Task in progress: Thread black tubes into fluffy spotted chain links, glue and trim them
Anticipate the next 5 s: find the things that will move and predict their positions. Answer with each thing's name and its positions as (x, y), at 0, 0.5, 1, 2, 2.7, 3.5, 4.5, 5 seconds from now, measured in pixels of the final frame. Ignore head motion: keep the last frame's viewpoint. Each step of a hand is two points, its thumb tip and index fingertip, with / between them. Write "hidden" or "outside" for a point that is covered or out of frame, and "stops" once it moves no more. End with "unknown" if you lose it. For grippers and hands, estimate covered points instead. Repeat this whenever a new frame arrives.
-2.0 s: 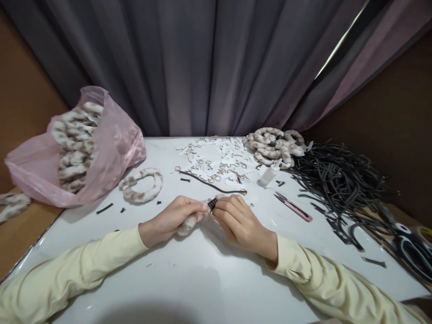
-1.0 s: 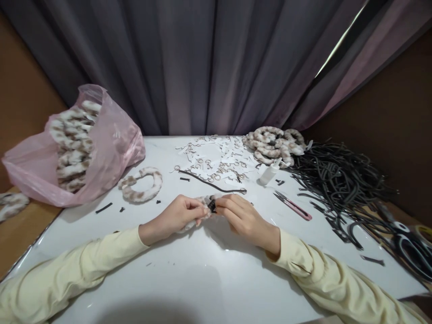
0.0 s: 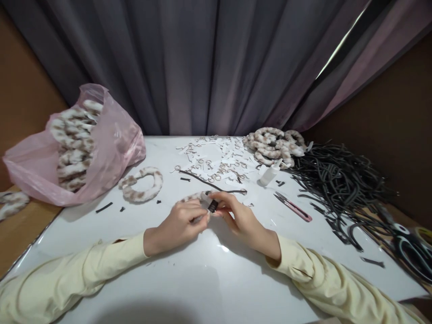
fluffy spotted ring with black wrapped joint: (200, 202) (200, 214) (198, 224) (195, 218) (195, 218) (194, 218) (190, 211) (190, 211)
small translucent glue bottle: (268, 176) (268, 176) (268, 176) (268, 176) (268, 176) (268, 175) (234, 207) (234, 207)
left hand: (208, 214)/(198, 230) (213, 211)/(214, 219) (222, 219)/(221, 222) (216, 205)/(215, 216) (214, 208)/(213, 218) (213, 205)/(211, 215) (207, 192)/(209, 199) (207, 192)/(209, 200)
right hand: (219, 211)/(213, 197) (221, 212)/(218, 201) (220, 222)/(211, 208) (216, 217)/(219, 223) (221, 220)/(220, 223) (262, 177)/(264, 176) (230, 204)/(233, 205) (231, 205)/(231, 203)

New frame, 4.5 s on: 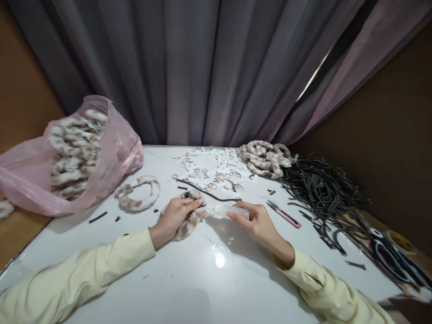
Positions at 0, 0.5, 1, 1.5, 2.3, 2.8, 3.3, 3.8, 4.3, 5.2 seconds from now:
small translucent glue bottle: (232, 213) (231, 213) (232, 213) (233, 213) (234, 212) (235, 212) (237, 212) (236, 213) (293, 172) (275, 182)
right hand: (228, 212)/(229, 213) (228, 212)/(228, 211) (229, 212)/(228, 212) (229, 212)/(229, 212) (229, 211)/(230, 212) (230, 211)/(231, 212) (232, 210)/(234, 213) (232, 211)/(233, 212) (291, 175)/(278, 170) (278, 206)/(282, 205)

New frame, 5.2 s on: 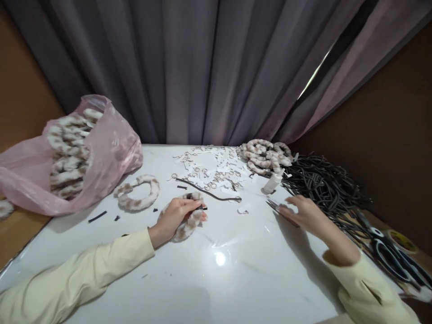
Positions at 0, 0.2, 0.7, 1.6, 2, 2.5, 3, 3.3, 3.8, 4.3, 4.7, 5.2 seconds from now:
fluffy spotted ring with black wrapped joint: (189, 220) (189, 217) (189, 204) (193, 208) (193, 204) (191, 198) (190, 198) (190, 212) (186, 212) (188, 207) (189, 204) (189, 201)
pink-handled thread snips: (280, 211) (279, 213) (253, 190) (217, 205) (215, 200) (209, 195) (228, 192) (227, 196) (219, 193) (216, 191) (214, 190) (211, 192)
left hand: (204, 201)/(205, 207) (204, 198)/(206, 202) (196, 186)/(204, 192) (201, 189)/(208, 197) (200, 184)/(206, 188) (196, 178)/(201, 182) (197, 176)/(201, 185) (199, 184)/(203, 192) (198, 188)/(203, 193) (197, 186)/(203, 191) (198, 187)/(203, 187) (199, 185)/(200, 190)
right hand: (277, 205)/(281, 204) (283, 218)/(280, 220) (254, 187)/(249, 189) (216, 212)/(218, 207) (210, 205)/(216, 211) (205, 196)/(204, 196) (221, 199)/(225, 204) (224, 202)/(224, 202) (218, 203)/(217, 201) (217, 200)/(215, 199) (215, 200)/(216, 200) (214, 202)/(213, 198)

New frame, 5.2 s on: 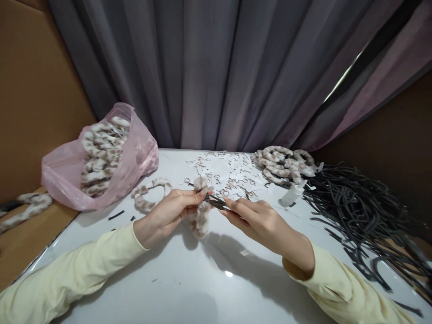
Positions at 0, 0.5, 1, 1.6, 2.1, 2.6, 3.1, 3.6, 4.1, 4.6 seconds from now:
fluffy spotted ring with black wrapped joint: (201, 210) (200, 209) (199, 205) (196, 202) (197, 204) (200, 208) (200, 208) (200, 208) (199, 201) (199, 199)
pink-handled thread snips: (225, 206) (222, 206) (216, 203) (223, 195) (224, 197) (222, 199) (226, 201) (224, 203) (213, 197) (215, 194)
left hand: (211, 194)/(212, 198) (209, 191)/(212, 194) (207, 190)/(210, 199) (203, 182)/(206, 188) (204, 184)/(209, 191) (205, 188)/(208, 196) (208, 188)/(212, 196) (206, 189)/(213, 194) (202, 182)/(204, 191) (198, 173)/(204, 177)
right hand: (227, 213)/(226, 208) (219, 210)/(227, 219) (217, 213)/(215, 202) (219, 199)/(235, 212) (218, 200)/(228, 207) (216, 201)/(228, 210) (221, 200)/(233, 210) (218, 206)/(232, 215) (211, 198)/(213, 202) (211, 195)/(222, 205)

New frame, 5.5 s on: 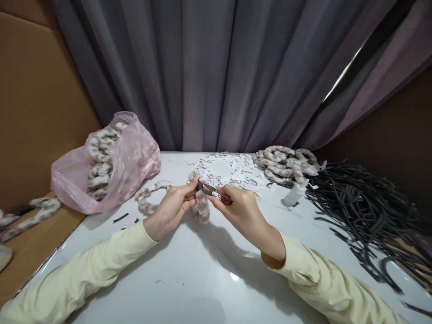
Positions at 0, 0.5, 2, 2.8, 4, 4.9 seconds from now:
fluffy spotted ring with black wrapped joint: (200, 199) (200, 196) (203, 190) (196, 187) (197, 192) (197, 196)
left hand: (201, 178)/(207, 184) (201, 177)/(206, 181) (199, 174)/(205, 178) (199, 172)/(203, 174) (202, 177)/(208, 185) (201, 179)/(207, 186)
right hand: (212, 195)/(225, 205) (214, 193)/(224, 202) (209, 193)/(216, 201) (213, 193)/(223, 202) (210, 197)/(219, 208) (212, 194)/(230, 206)

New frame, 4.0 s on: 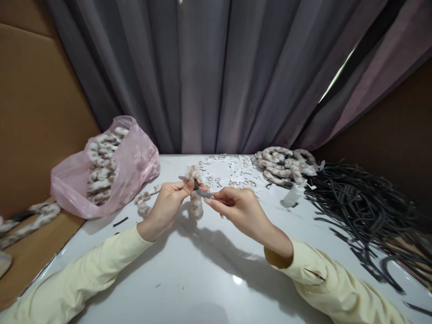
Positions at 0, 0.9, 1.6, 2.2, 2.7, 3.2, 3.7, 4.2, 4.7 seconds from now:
fluffy spotted ring with black wrapped joint: (195, 194) (195, 199) (194, 199) (190, 208) (197, 231) (205, 229) (209, 233) (213, 239) (213, 238)
pink-handled thread snips: (212, 196) (216, 195) (212, 194) (254, 204) (255, 231) (272, 238) stops
left hand: (200, 180)/(206, 187) (199, 182)/(205, 189) (198, 177)/(202, 187) (205, 195)/(210, 202) (218, 206)/(219, 236) (216, 241)/(213, 248) (213, 235)/(207, 253) (203, 240)/(218, 235) (206, 239)/(220, 235)
right hand: (208, 199)/(217, 210) (210, 196)/(227, 207) (208, 196)/(222, 206) (247, 208)/(254, 209) (245, 236)/(245, 226) (224, 239)/(217, 233) (223, 246)/(217, 234) (224, 244)/(223, 241) (222, 244)/(225, 241)

